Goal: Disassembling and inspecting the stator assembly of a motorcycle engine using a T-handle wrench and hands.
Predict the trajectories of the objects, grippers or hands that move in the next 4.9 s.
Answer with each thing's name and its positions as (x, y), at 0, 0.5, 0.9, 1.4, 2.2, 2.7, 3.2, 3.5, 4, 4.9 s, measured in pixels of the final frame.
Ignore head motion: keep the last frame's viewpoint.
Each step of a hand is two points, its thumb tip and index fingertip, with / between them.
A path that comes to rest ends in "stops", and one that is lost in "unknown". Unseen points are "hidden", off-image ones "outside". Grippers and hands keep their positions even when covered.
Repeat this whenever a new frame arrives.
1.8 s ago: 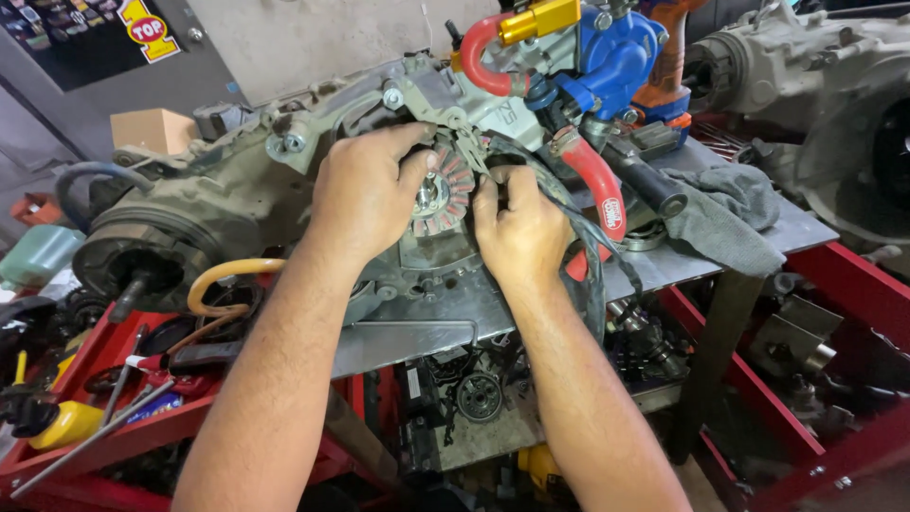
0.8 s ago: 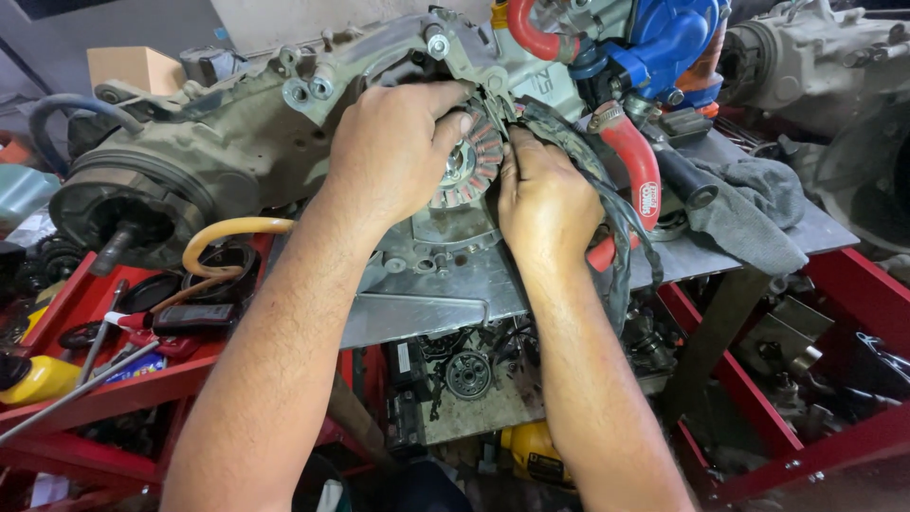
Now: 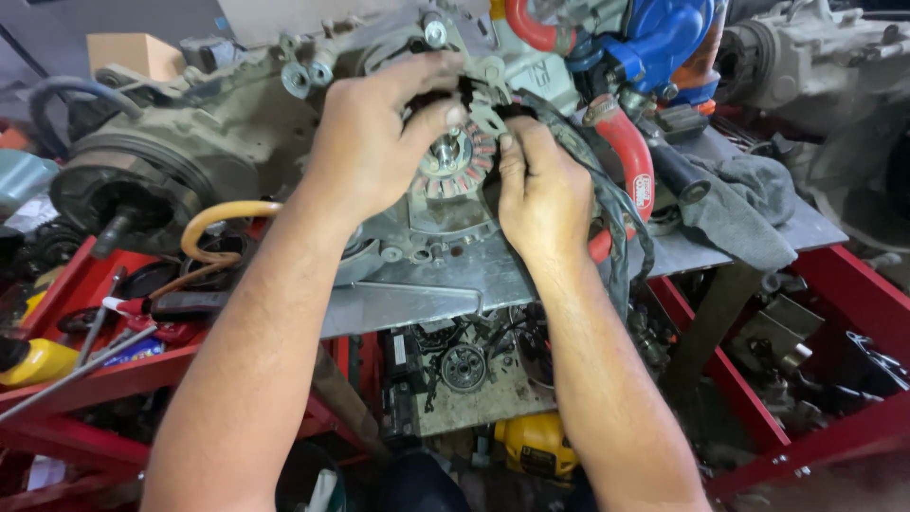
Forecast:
flat grey metal retainer bracket: (486, 117) (458, 91) (422, 64) (429, 65) (521, 114) (469, 70) (471, 89) (464, 81) (468, 74) (471, 76)
black stator wiring harness: (607, 196) (610, 198) (612, 191) (612, 191) (612, 191) (625, 202) (607, 193) stops
left hand: (460, 115)/(464, 60) (420, 77)/(425, 60) (367, 44)/(370, 24) (382, 47)/(384, 31) (448, 126)/(459, 114) (442, 122)/(450, 102) (457, 80)/(460, 66) (434, 65)/(431, 51) (423, 58)/(417, 45) (435, 66)/(422, 80)
right hand: (510, 140)/(506, 127) (502, 145)/(524, 102) (507, 145)/(530, 101) (496, 153)/(505, 109) (555, 123)/(549, 120) (520, 99)/(519, 94) (497, 102)/(512, 90) (513, 112)/(517, 113) (514, 107)/(521, 109) (504, 165)/(503, 94)

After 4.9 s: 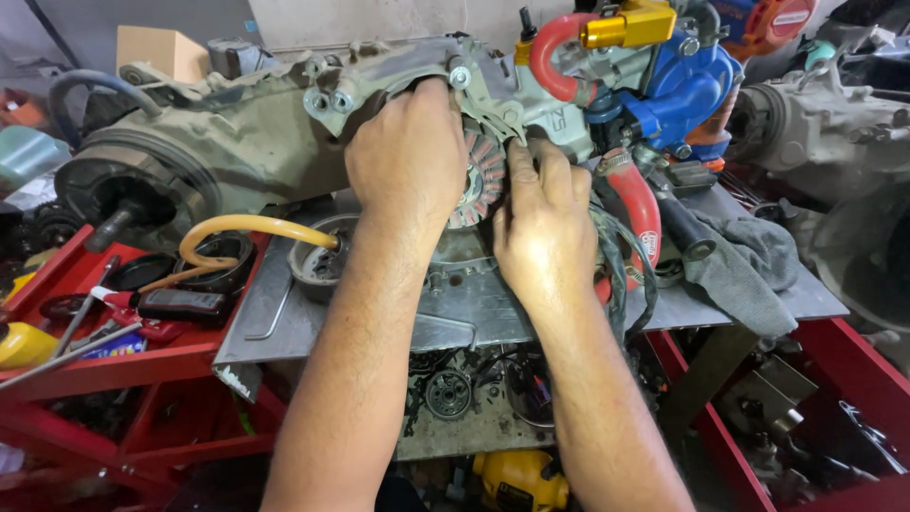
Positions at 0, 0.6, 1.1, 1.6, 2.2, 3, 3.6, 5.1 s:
black stator wiring harness: (611, 249) (616, 258) (607, 303) (598, 348) (603, 330) (607, 304) (605, 297) (611, 305)
left hand: (453, 104)/(438, 115) (439, 117)/(440, 113) (438, 121)/(449, 110) (437, 118)/(449, 106) (434, 107)/(451, 110) (430, 100)/(447, 99) (435, 96)/(447, 100) (470, 263)/(473, 221)
right hand: (511, 207)/(518, 140) (520, 208)/(521, 145) (527, 198)/(518, 150) (522, 195)/(519, 156) (530, 167)/(542, 162) (556, 190)/(520, 151) (554, 193)/(521, 160) (560, 204)/(547, 195)

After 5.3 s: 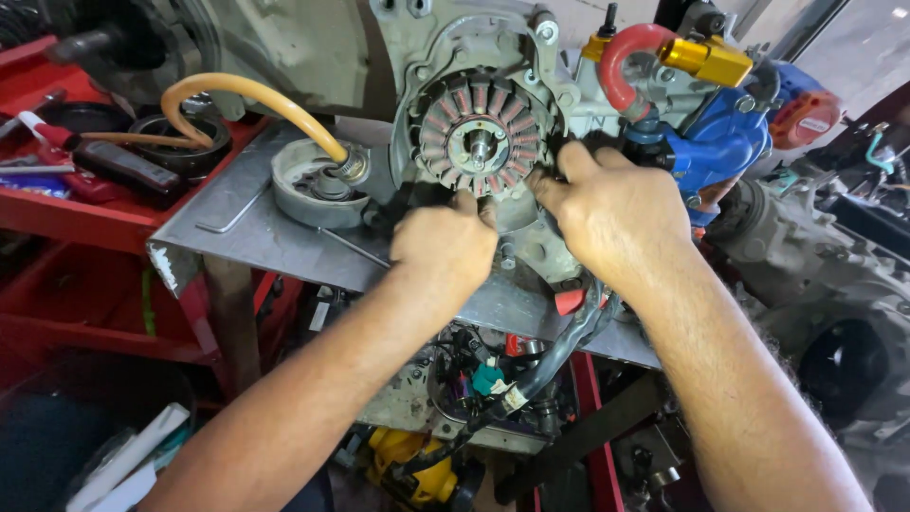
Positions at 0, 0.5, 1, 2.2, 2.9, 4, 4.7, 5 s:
black stator wiring harness: (583, 319) (581, 328) (578, 330) (569, 337) (568, 337) (571, 342) (564, 348) (564, 353)
left hand: (471, 233)/(487, 209) (476, 229)/(481, 218) (472, 227)/(489, 211) (462, 226)/(489, 210) (465, 234)/(468, 230) (467, 235)/(491, 210) (477, 230)/(504, 203) (476, 230)/(491, 212)
right hand: (577, 220)/(541, 186) (557, 200)/(550, 178) (555, 199)/(545, 176) (556, 203)/(543, 186) (554, 199)/(533, 181) (555, 209)/(554, 199) (562, 226)/(551, 210) (559, 221)/(545, 188)

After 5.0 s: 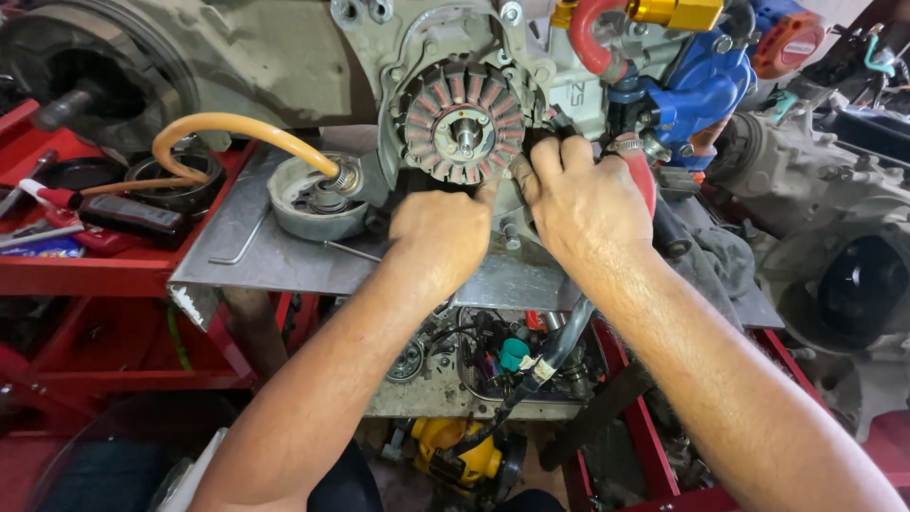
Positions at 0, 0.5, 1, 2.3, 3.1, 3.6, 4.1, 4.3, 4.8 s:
black stator wiring harness: (576, 320) (579, 304) (593, 291) (589, 293) stops
left hand: (469, 217)/(481, 196) (465, 218)/(489, 182) (499, 163)/(490, 87) (497, 163)/(502, 152) (442, 262)/(439, 249) (499, 61)/(467, 62) (503, 63)/(482, 82) (509, 68)/(495, 92) (512, 69)/(494, 85)
right hand: (549, 193)/(529, 163) (570, 202)/(554, 174) (568, 181)/(553, 170) (577, 180)/(552, 166) (569, 182)/(551, 168) (566, 182)/(553, 174) (569, 180)/(552, 169) stops

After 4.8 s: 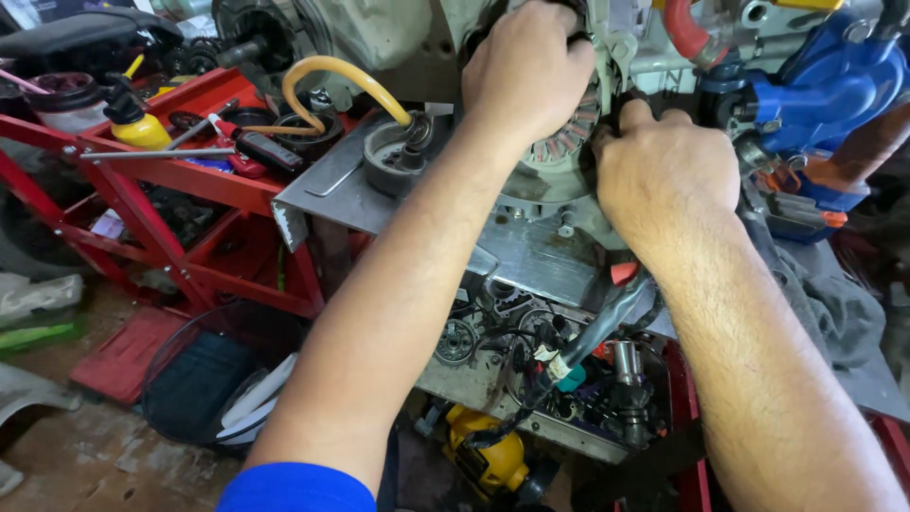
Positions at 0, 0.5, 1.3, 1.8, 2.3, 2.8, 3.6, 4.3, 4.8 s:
black stator wiring harness: (623, 299) (627, 301) (625, 238) (625, 238) (625, 238) (625, 238) (625, 238) (597, 286) (602, 275)
small steel bolt: hidden hidden hidden (573, 181) (771, 190) (741, 205) (706, 204) hidden hidden
left hand: (583, 46)/(566, 63) (588, 36)/(580, 31) (528, 162)/(565, 173) (556, 202)/(566, 169) (599, 196)/(572, 163) (591, 206)/(574, 164) (585, 211)/(575, 153) (574, 207)/(587, 178) (574, 210)/(575, 170)
right hand: (624, 165)/(615, 161) (621, 172)/(609, 158) (524, 243)/(541, 233) (590, 199)/(594, 206) (778, 223)/(833, 207) (744, 209)/(764, 219) (689, 202)/(702, 187) (594, 183)/(606, 110) (573, 167)/(601, 58)

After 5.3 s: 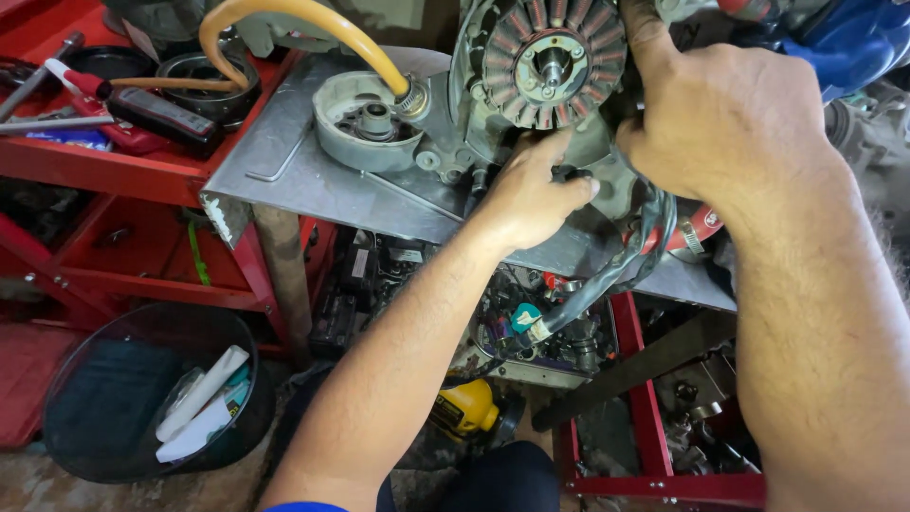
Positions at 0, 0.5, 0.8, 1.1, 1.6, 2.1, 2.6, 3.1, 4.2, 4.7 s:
black stator wiring harness: (643, 242) (636, 251) (630, 255) (626, 262) (605, 268) (579, 272) (585, 270) (592, 286) (597, 258) (594, 255)
long steel T-handle wrench: (54, 124) (54, 124) (54, 124) (54, 124) (54, 124) (54, 124) (54, 124) hidden (49, 145) hidden
left hand: (593, 182)/(571, 125) (588, 179)/(590, 120) (588, 182)/(589, 126) (587, 181)/(588, 125) (589, 182)/(591, 118) (577, 212)/(566, 123) (563, 201)/(576, 153) (498, 286)/(495, 251) (46, 117)/outside unknown
right hand: (631, 119)/outside (620, 115)/(621, 95) (628, 124)/(626, 108) (610, 125)/(633, 99) (606, 116)/(630, 105) (584, 110)/(643, 77) (594, 121)/(644, 95) (603, 122)/(655, 106) (639, 134)/(647, 101) (643, 121)/(643, 108)

